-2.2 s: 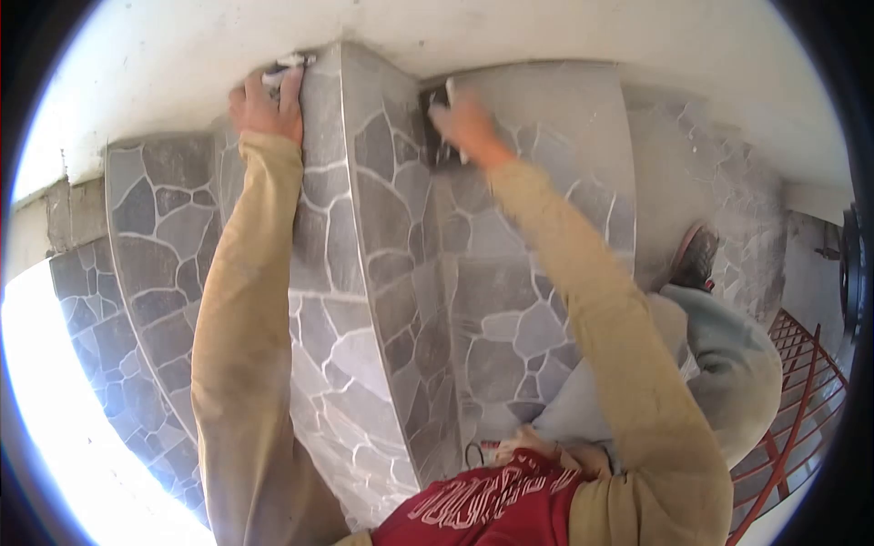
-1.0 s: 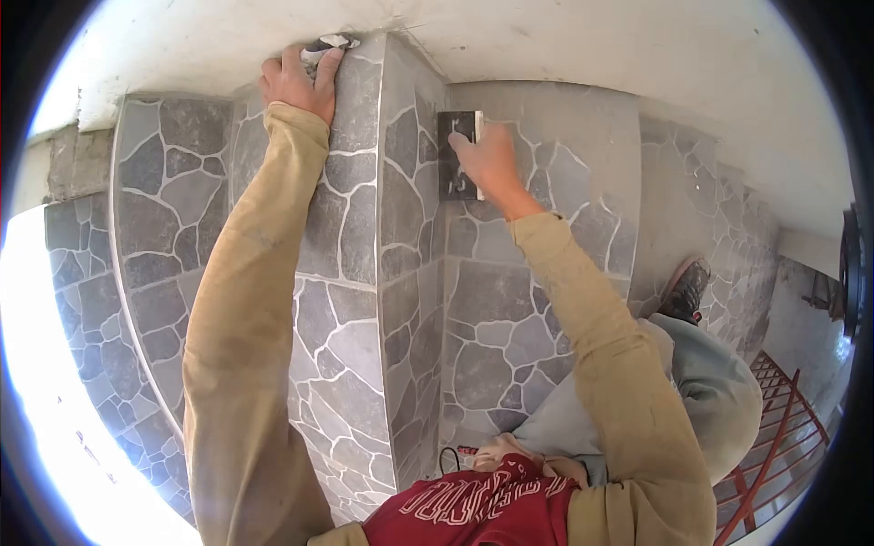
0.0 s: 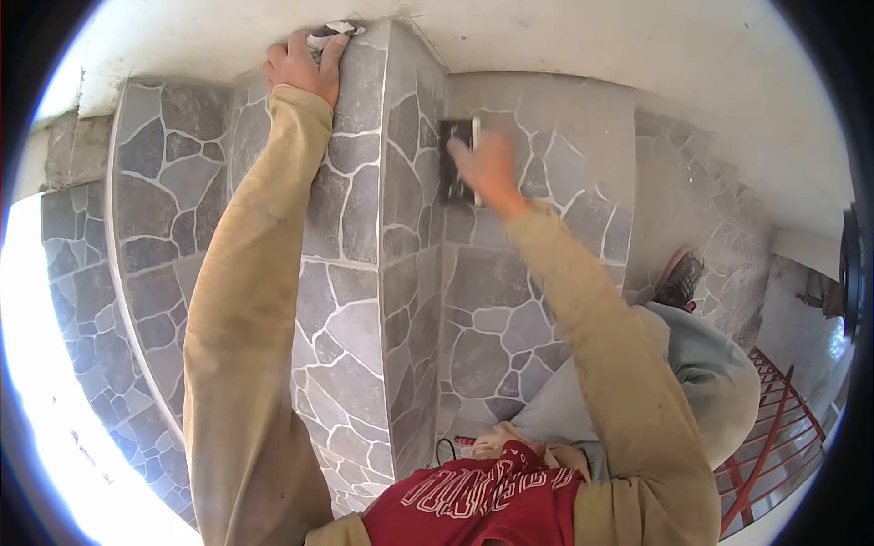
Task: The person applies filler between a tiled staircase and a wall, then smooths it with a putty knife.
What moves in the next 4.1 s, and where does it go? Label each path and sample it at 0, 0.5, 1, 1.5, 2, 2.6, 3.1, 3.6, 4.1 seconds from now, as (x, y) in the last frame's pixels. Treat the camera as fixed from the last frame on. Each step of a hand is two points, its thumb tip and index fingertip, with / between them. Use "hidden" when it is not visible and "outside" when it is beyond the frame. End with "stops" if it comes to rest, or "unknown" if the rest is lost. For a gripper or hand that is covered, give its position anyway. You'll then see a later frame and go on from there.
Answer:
black putty knife with white grip: (457, 161) (464, 174) (463, 174) (462, 175) (455, 178) (463, 125) (529, 114) (545, 85) (471, 150)
right hand: (452, 139)/(469, 141) (459, 154)/(472, 158) (459, 162)/(469, 159) (458, 163)/(467, 162) (457, 164)/(465, 161) (460, 112)/(466, 109) (513, 106)/(521, 105) (535, 115)/(538, 99) (484, 163)/(471, 147)

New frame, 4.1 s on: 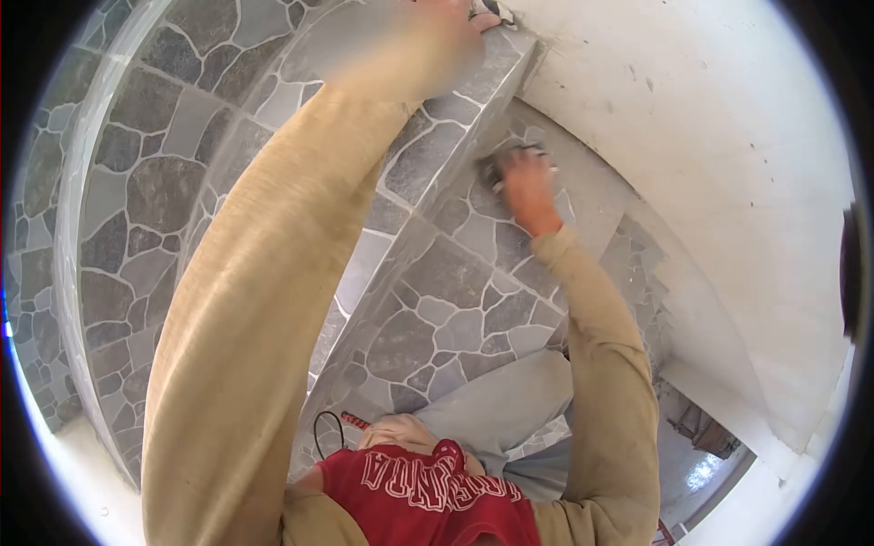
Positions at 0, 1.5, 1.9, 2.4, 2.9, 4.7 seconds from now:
black putty knife with white grip: (503, 165) (515, 162) (526, 161) (509, 139) (511, 152) (634, 356)
right hand: (507, 180)/(504, 163) (526, 145)/(529, 149) (528, 142)/(529, 144) (520, 133)/(534, 135) (518, 135)/(523, 136) (641, 356)/(645, 340)

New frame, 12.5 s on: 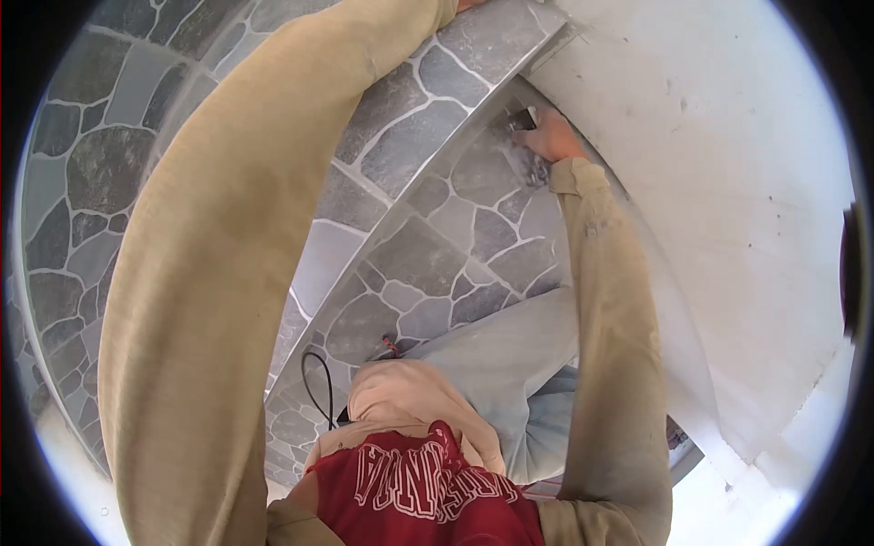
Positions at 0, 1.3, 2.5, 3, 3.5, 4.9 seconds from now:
black putty knife with white grip: hidden (467, 165) (509, 116) (518, 188) (583, 170) (613, 127)

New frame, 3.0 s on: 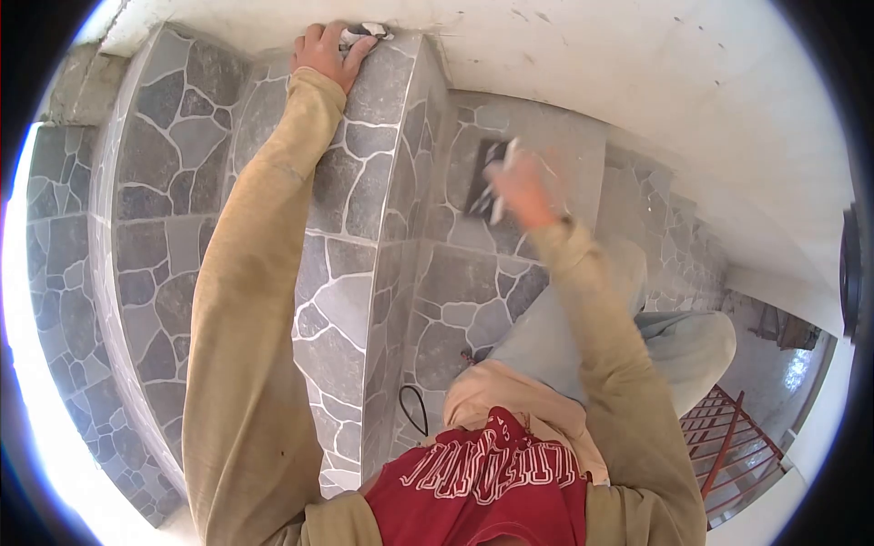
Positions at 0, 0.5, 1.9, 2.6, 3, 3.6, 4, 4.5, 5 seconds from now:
black putty knife with white grip: (490, 179) (527, 131) (525, 79) (507, 78) (453, 78) (516, 26) (481, 31) (453, 54) (496, 57)
right hand: (490, 171)/(497, 172) (525, 137)/(529, 134) (521, 80)/(523, 84) (498, 77)/(503, 76) (452, 86)/(463, 80) (494, 29)/(501, 21) (482, 37)/(496, 40) (459, 58)/(465, 58) (486, 54)/(491, 55)

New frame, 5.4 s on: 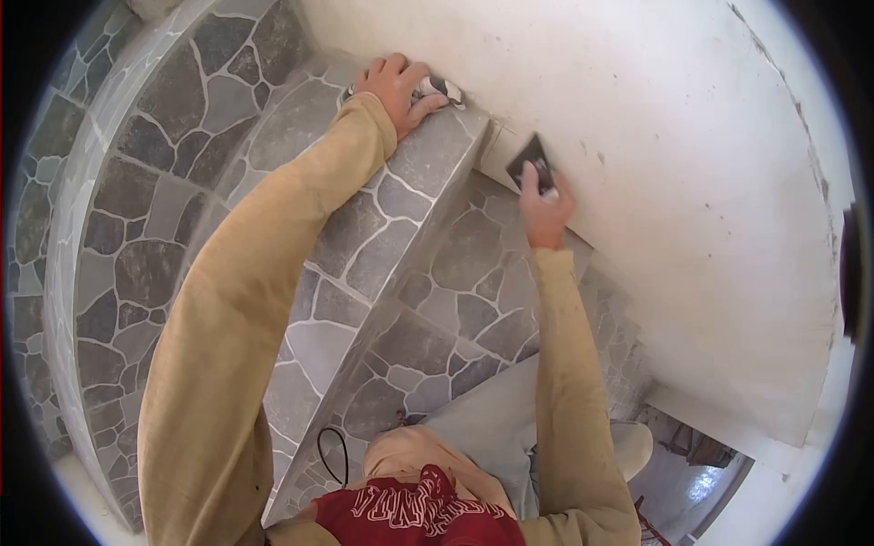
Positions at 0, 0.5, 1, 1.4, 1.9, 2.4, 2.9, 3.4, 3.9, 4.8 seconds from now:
black putty knife with white grip: (531, 165) (503, 149) (497, 148) (498, 147) (496, 158) (497, 174) (520, 151) (508, 157) (504, 176) (502, 176)
right hand: (527, 166)/(529, 169) (508, 156)/(514, 158) (505, 155)/(507, 155) (495, 148)/(498, 142) (496, 160)/(500, 154) (500, 171)/(501, 163) (514, 161)/(519, 151) (508, 164)/(509, 150) (504, 174)/(507, 155) (501, 175)/(501, 153)

